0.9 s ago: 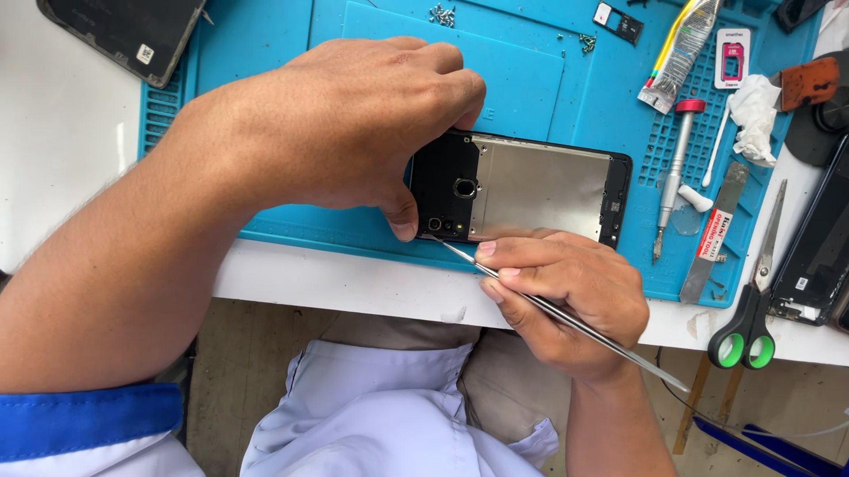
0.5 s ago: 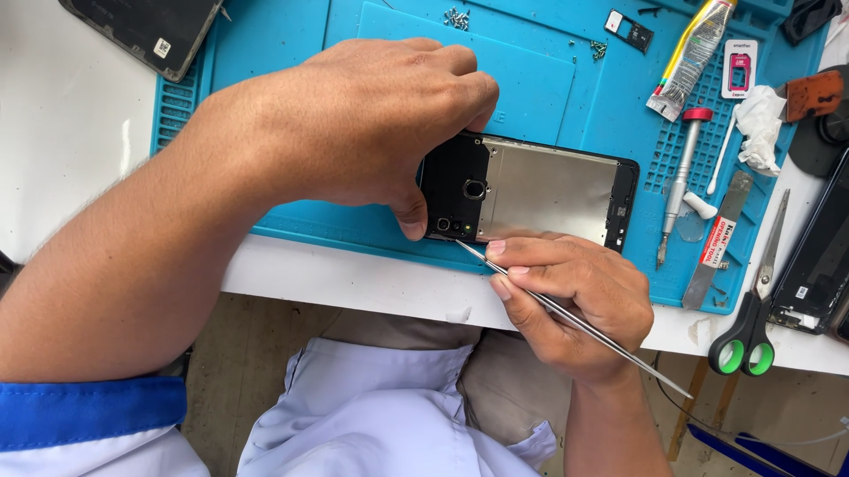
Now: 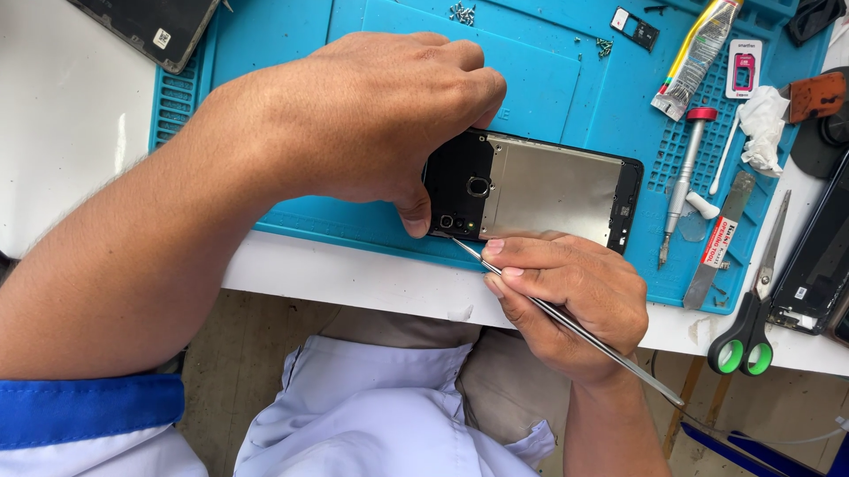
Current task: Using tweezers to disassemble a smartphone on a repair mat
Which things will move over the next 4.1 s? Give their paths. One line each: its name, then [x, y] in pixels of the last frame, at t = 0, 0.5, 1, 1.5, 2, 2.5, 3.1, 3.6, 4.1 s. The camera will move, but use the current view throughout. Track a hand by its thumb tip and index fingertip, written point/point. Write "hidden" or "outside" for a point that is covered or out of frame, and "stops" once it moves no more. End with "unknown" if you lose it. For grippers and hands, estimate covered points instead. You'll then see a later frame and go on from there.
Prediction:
metal tweezers: [568, 322] [550, 321] [575, 322] [558, 322] [546, 320] [568, 323] [582, 332] [598, 322] [596, 319]
black smartphone with exposed metal back plate: [533, 191] [534, 191] [535, 190] [536, 191] [536, 189] [552, 196] [556, 200] [545, 195] [546, 193]
left hand: [407, 235]/[453, 133] [406, 234]/[452, 133] [408, 233]/[459, 131] [408, 234]/[452, 131] [406, 231]/[457, 130] [406, 236]/[475, 162] [451, 222]/[449, 243] [430, 216]/[426, 226] [389, 218]/[417, 220]
right hand: [491, 272]/[507, 283] [475, 273]/[489, 281] [498, 272]/[517, 284] [482, 272]/[499, 284] [471, 267]/[485, 278] [488, 278]/[506, 285] [498, 288]/[515, 291] [515, 274]/[533, 278] [512, 274]/[534, 275]

